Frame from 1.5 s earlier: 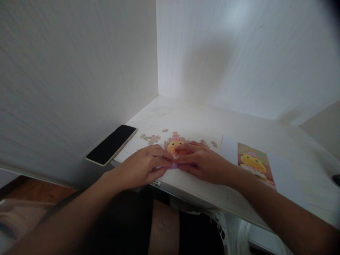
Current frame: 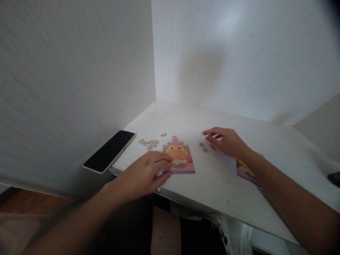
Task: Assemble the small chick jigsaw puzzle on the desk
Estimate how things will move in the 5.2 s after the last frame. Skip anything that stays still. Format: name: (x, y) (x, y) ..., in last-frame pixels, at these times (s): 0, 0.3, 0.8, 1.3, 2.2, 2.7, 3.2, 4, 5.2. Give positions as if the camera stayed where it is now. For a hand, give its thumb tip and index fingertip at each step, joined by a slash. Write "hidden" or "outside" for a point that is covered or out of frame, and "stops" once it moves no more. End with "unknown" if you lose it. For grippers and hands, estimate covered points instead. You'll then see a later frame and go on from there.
small beige jigsaw piece: (201, 145) (201, 145) (201, 145) (201, 149) (204, 136) (191, 135) (194, 139) (174, 142) (163, 122)
small beige jigsaw piece: (164, 135) (164, 135) (164, 135) (164, 135) (168, 136) (189, 142) (190, 145) (185, 148) (170, 131)
left hand: (170, 174)/(174, 170) (175, 185)/(182, 166) (175, 185)/(181, 169) (174, 179)/(181, 167) (164, 137)/(168, 138) (195, 147)/(193, 142) (193, 147)/(192, 143) (178, 145)/(181, 134) (151, 135)/(154, 134)
right hand: (207, 137)/(202, 135) (206, 147)/(201, 142) (205, 154)/(203, 147) (202, 151)/(201, 149) (201, 138)/(199, 137) (193, 142)/(193, 143) (190, 142)/(193, 143) (189, 142)/(189, 147) (167, 127)/(166, 126)

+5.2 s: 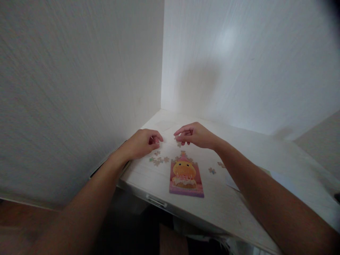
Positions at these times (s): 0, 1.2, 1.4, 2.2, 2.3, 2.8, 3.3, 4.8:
small beige jigsaw piece: (177, 138) (180, 134) (180, 134) (177, 139) (175, 141) (178, 143) (179, 149) (183, 154)
small beige jigsaw piece: (179, 144) (183, 138) (183, 139) (175, 139) (172, 142) (174, 143) (177, 148) hidden
small beige jigsaw piece: (160, 142) (178, 139) (179, 139) (171, 139) (167, 140) (171, 141) hidden hidden
left hand: (159, 147)/(163, 146) (181, 137)/(177, 135) (182, 138)/(176, 136) (182, 142)/(176, 140) (182, 145)/(176, 141) (179, 147)/(178, 143) (178, 149)/(180, 149) (181, 154)/(184, 157)
right hand: (177, 140)/(174, 138) (180, 133)/(177, 131) (180, 134)/(177, 131) (176, 141)/(175, 139) (177, 144)/(176, 141) (178, 148)/(179, 144) (182, 152)/(179, 149) (184, 154)/(183, 152)

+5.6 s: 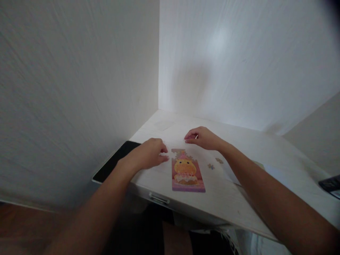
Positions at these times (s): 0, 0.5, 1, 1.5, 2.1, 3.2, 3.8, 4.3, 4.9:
left hand: (165, 158)/(167, 155) (165, 157)/(171, 152) (167, 157)/(169, 158) (176, 152)/(175, 152) (174, 154)/(171, 157) (173, 158)/(176, 160) (173, 156)/(177, 159) (172, 160)/(173, 162) (148, 150)/(157, 147)
right hand: (186, 142)/(186, 141) (187, 148)/(185, 146) (185, 153)/(182, 153) (186, 152)/(182, 151) (183, 158)/(181, 157) stops

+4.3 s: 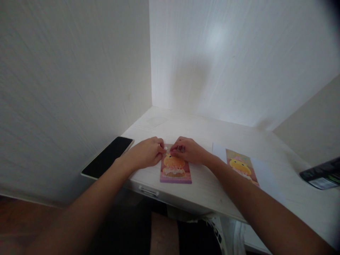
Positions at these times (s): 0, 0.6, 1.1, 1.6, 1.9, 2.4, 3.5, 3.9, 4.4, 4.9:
small beige jigsaw piece: hidden (143, 147) (146, 147) (150, 146) (151, 148) (165, 147) (169, 148) stops
left hand: (161, 154)/(163, 156) (138, 145)/(148, 143) (148, 149)/(149, 150) (148, 149)/(151, 146) (148, 151)/(149, 149) (163, 146)/(165, 145) (167, 152)/(168, 152) stops
right hand: (173, 153)/(171, 152) (172, 153)/(171, 152) (172, 153)/(171, 152) (173, 154)/(171, 152) (174, 151)/(173, 149) (182, 141)/(181, 141) (173, 153)/(171, 149) stops

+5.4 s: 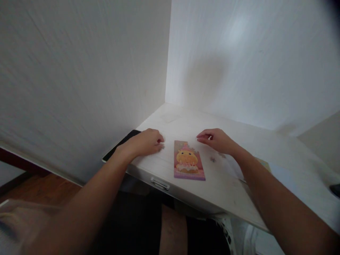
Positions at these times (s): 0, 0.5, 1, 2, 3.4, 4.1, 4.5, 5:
small greenish jigsaw piece: hidden (166, 141) (189, 139) (186, 139) (184, 129) (186, 131) (188, 133) (196, 142)
small brownish jigsaw piece: (212, 159) (212, 157) (200, 142) (188, 138) (183, 138) (188, 136) (190, 135) (198, 143)
left hand: (161, 147)/(162, 145) (164, 145)/(166, 144) (190, 138)/(186, 137) (187, 139)/(183, 138) (185, 131)/(179, 124) (187, 132)/(182, 130) (191, 134)/(186, 130) (192, 149)/(191, 141)
right hand: (198, 139)/(198, 140) (214, 161)/(209, 157) (201, 146)/(200, 143) (188, 137)/(189, 135) (183, 140)/(183, 138) (189, 134)/(188, 135) (192, 134)/(190, 133) (198, 142)/(198, 144)

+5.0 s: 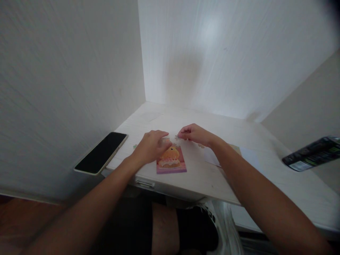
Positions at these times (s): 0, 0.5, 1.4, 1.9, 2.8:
small tan jigsaw piece: (201, 146) hidden hidden (200, 142) (182, 141)
left hand: (173, 145)/(172, 137) (175, 156)/(178, 144) (175, 155)/(180, 146) stops
right hand: (178, 137)/(179, 140) (178, 141)/(179, 145) (177, 143)/(179, 144) (201, 144)/(199, 141) (185, 143)/(181, 141)

